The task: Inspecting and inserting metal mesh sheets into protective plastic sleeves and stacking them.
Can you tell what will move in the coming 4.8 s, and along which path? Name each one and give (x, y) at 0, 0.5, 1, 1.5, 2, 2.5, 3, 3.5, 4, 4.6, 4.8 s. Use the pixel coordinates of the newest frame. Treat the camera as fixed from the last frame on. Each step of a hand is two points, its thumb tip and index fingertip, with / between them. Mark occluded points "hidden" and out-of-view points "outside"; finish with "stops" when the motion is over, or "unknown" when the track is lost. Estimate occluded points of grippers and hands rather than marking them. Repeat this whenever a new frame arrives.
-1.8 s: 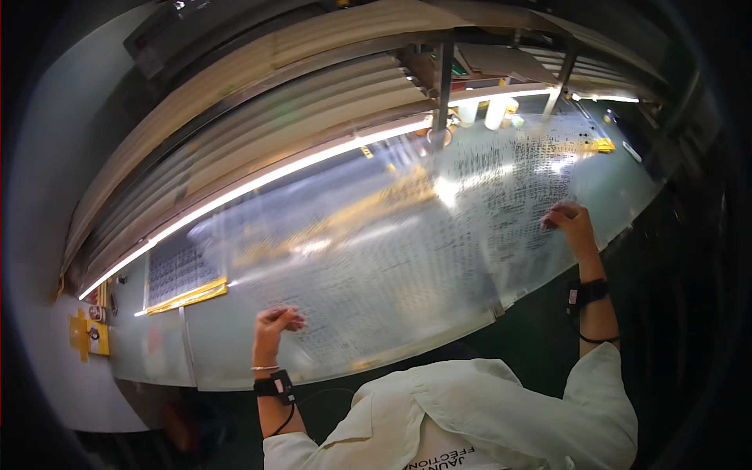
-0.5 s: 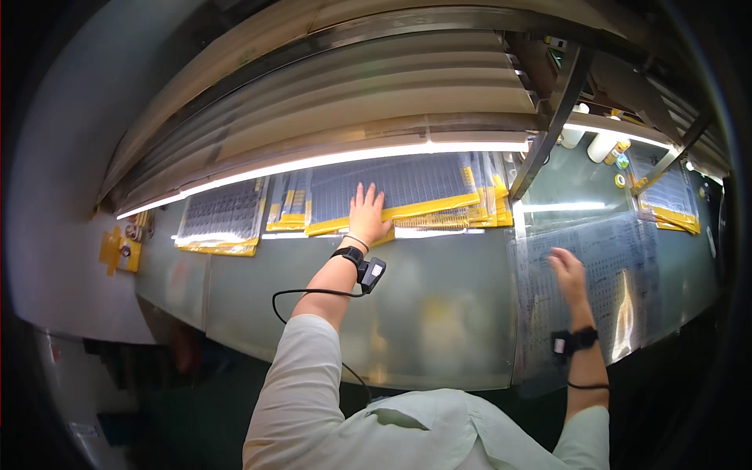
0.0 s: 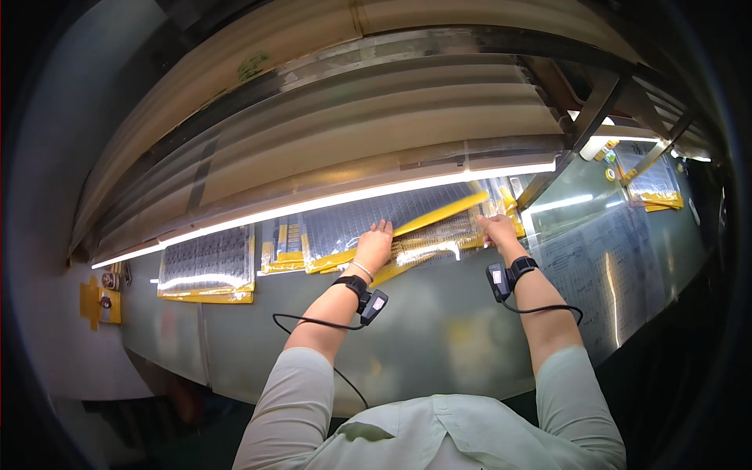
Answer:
small translucent mesh sheet: (429, 239) (426, 226) (475, 327) (474, 340) (480, 339) (528, 353) stops
medium yellow-edged plastic sleeve: (370, 220) (336, 232) (343, 330) (342, 331) (343, 334) (353, 330) (353, 330) (353, 330) (353, 330) (353, 330) hidden
large yellow-edged sleeve labeled 30317: hidden hidden (383, 224) (383, 224) (383, 224) (383, 218) (355, 221) (405, 262) (388, 302) (385, 273) (356, 246)
large yellow-edged sleeve labeled 30304: hidden hidden hidden hidden hidden hidden (448, 212) (469, 196) (442, 219) (430, 373) (396, 361)
left hand: (388, 237)/(390, 223) (358, 251)/(361, 240) (314, 378)/(321, 365) (313, 381)/(319, 362) (322, 372)/(326, 358) (429, 249)/(433, 229) (381, 218)/(387, 216) (403, 330)/(422, 318) (364, 375)/(383, 362) (394, 335)/(409, 323) (383, 317)/(397, 301)
right hand: (483, 217)/(488, 224) (477, 243)/(483, 241) (518, 358)/(520, 353) (531, 360)/(530, 359) (534, 361)/(532, 358) (509, 281)/(513, 274) (487, 225)/(494, 223) (475, 322)/(470, 314) (471, 337)/(467, 326) (474, 380)/(469, 376) (474, 388)/(468, 381)

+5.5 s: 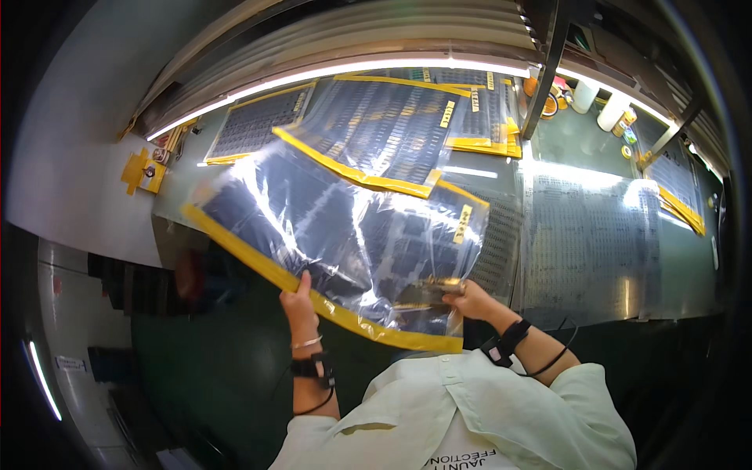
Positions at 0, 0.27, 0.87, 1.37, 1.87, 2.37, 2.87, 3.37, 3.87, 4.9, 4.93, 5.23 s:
large translucent mesh sheet: (587, 247) (587, 247) (587, 247) (583, 250) (583, 270) (534, 263) (513, 273) (563, 276) (524, 277) (521, 259) stops
large yellow-edged sleeve labeled 30304: (341, 247) (293, 241) (374, 199) (376, 200) (376, 200) (376, 200) (376, 200) (361, 205) (348, 202) (335, 209) stops
left hand: (306, 276)/(306, 276) (266, 311)/(263, 303) (418, 284)/(397, 253) (489, 296)/(476, 299) (533, 267)/(530, 258) (451, 227)/(457, 216) (396, 235)/(391, 238) (433, 276)/(417, 268) (375, 253)/(376, 260) (351, 276)/(348, 277) (352, 276)/(348, 277) (366, 279)/(364, 280)
right hand: (443, 301)/(438, 297) (420, 310)/(419, 302) (471, 270)/(468, 272) (601, 309)/(598, 312) (589, 332)/(585, 338) (622, 351)/(607, 340) (610, 330)/(609, 315) (635, 367)/(640, 350) (626, 353)/(628, 334) (617, 318)/(617, 304) (618, 319)/(618, 303) (617, 308)/(620, 279)

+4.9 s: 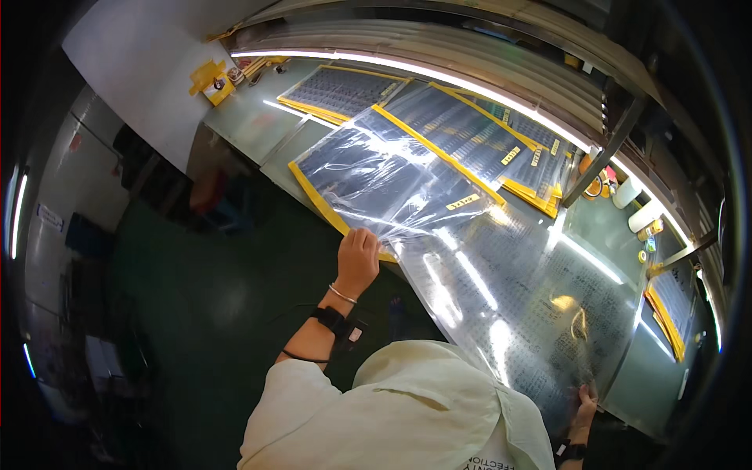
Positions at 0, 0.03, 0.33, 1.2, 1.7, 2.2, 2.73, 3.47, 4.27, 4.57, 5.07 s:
large translucent mesh sheet: (517, 305) (517, 305) (513, 306) (516, 298) (516, 289) (452, 241) (408, 207) (366, 176) hidden hidden hidden
large yellow-edged sleeve labeled 30317: (458, 132) (458, 132) (458, 132) (458, 132) (458, 132) (458, 132) (458, 132) (458, 132) (458, 132) (443, 135) (448, 135)
large yellow-edged sleeve labeled 30304: (394, 182) (394, 181) (385, 182) (386, 193) (395, 186) (377, 193) (367, 182) (367, 194) (378, 191) (367, 195) (367, 195)
left hand: (381, 244)/(377, 244) (381, 244)/(377, 244) (386, 257)/(384, 257) (425, 277)/(439, 281) (430, 274)/(411, 267) (437, 241)/(443, 236) (425, 221)/(426, 218) (412, 236)/(412, 232) (495, 204)/(485, 170) (502, 197)/(494, 163) (485, 188)/(487, 176)
right hand: (582, 387)/(586, 376) (582, 387)/(587, 375) (586, 375)/(597, 352) (609, 370)/(615, 345) (593, 354)/(602, 332) (515, 295)/(521, 277) (481, 259)/(481, 244) (492, 213)/(489, 211) (552, 166)/(563, 165) (521, 161)/(529, 153) (550, 165)/(550, 160)

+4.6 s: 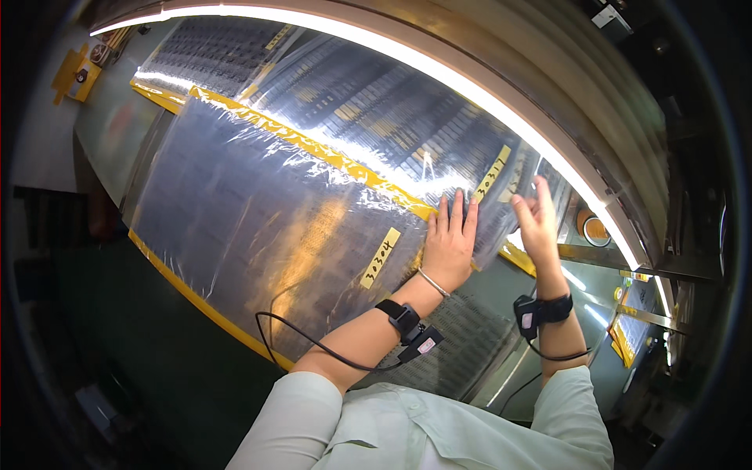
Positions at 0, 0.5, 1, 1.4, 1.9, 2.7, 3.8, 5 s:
small translucent mesh sheet: (458, 347) (458, 347) (458, 347) (458, 347) (458, 347) (434, 328) (416, 357) (489, 381)
large yellow-edged sleeve labeled 30317: (382, 117) (391, 120) (343, 110) (362, 114) (397, 112) stops
small yellow-edged sleeve with black block pattern: hidden hidden (475, 208) (508, 229) (521, 341) (303, 238) (299, 269) (295, 260)
left hand: (476, 255)/(473, 203) (451, 238)/(457, 216) (421, 222)/(424, 207) (433, 220)/(429, 203) (432, 369)/(444, 360) (258, 258)/(255, 255) (395, 379)/(396, 384) (356, 345)/(336, 332)
right hand: (518, 199)/(531, 178) (544, 171)/(545, 162) (474, 124)/(472, 124) (512, 296)/(519, 274) (496, 430)/(506, 414) (477, 361)/(480, 358) (481, 341)/(493, 334) (559, 392)/(564, 374)

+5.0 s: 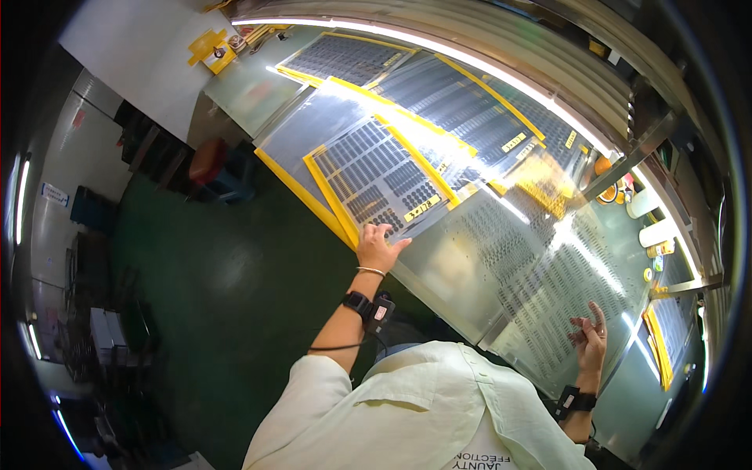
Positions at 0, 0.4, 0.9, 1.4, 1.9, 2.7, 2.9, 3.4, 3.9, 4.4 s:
small translucent mesh sheet: (517, 288) (481, 287) (468, 289) (469, 262) (405, 220) (359, 185) hidden hidden hidden hidden
large yellow-edged sleeve labeled 30317: (458, 112) (458, 112) (458, 112) (458, 112) (458, 112) (458, 112) (458, 112) (458, 112) (449, 122) (488, 142)
large yellow-edged sleeve labeled 30304: (323, 129) (323, 129) (323, 129) (323, 129) (323, 129) (323, 129) (310, 121) (316, 117) (318, 131) (322, 129)
small yellow-edged sleeve with black block pattern: (378, 180) (377, 182) (376, 185) (377, 187) (385, 202) (360, 185) (358, 176) (346, 177) (327, 195) (329, 210)
left hand: (408, 244)/(395, 230) (391, 238)/(382, 238) (393, 236)/(384, 240) (385, 246)/(378, 244) (416, 263)/(416, 260) (344, 221)/(353, 231) (342, 211)/(346, 217) (319, 194)/(325, 196) (282, 212)/(292, 211) (295, 234)/(298, 234)
right hand: (589, 319)/(591, 303) (547, 328)/(545, 314) (540, 323)/(537, 310) (534, 309)/(531, 297) (455, 255)/(448, 267) (400, 235)/(407, 227) (431, 215)/(439, 214) (398, 178)/(402, 176) (475, 175)/(479, 179) (530, 204)/(534, 197)

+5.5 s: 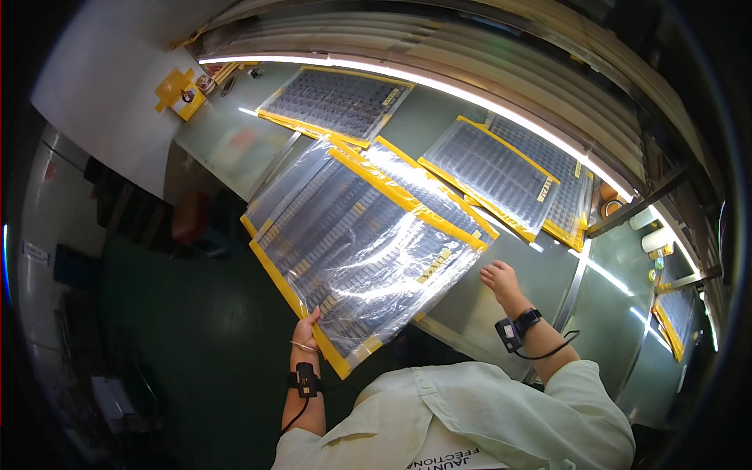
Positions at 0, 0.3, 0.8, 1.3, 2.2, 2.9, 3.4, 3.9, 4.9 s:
medium yellow-edged plastic sleeve: (435, 196) (421, 190) (490, 205) (482, 211) (370, 280) (393, 235) (398, 239) (412, 230) hidden
large yellow-edged sleeve labeled 30317: (362, 253) (354, 255) (350, 266) (346, 268) (385, 217) (391, 204) (395, 207) (408, 201) hidden
large yellow-edged sleeve labeled 30304: (288, 194) (284, 193) (281, 199) (276, 201) (292, 193) (288, 206) (297, 199) (307, 196) (389, 208)
small yellow-edged sleeve with gray stripes: (491, 176) (491, 176) hidden hidden (494, 167) (383, 272) (385, 274) (404, 273) hidden
stack of yellow-edged sleeves with dotted mesh: (558, 182) (558, 182) (558, 182) (558, 182) (558, 182) (558, 182) (518, 179) (508, 169) (490, 258)
left hand: (317, 306)/(325, 304) (322, 310)/(331, 306) (324, 324)/(326, 327) (330, 326)/(333, 328) (353, 319)/(353, 319) (370, 310)/(378, 308) (364, 315)/(367, 313) (391, 315)/(392, 314) (461, 332)/(468, 331)
right hand: (484, 266)/(486, 260) (462, 237)/(463, 237) (564, 213)/(560, 209) (573, 241)/(570, 236) (528, 212)/(530, 216) (455, 321)/(450, 322) (561, 219)/(555, 222) (542, 210)/(539, 208) (508, 358)/(495, 360)

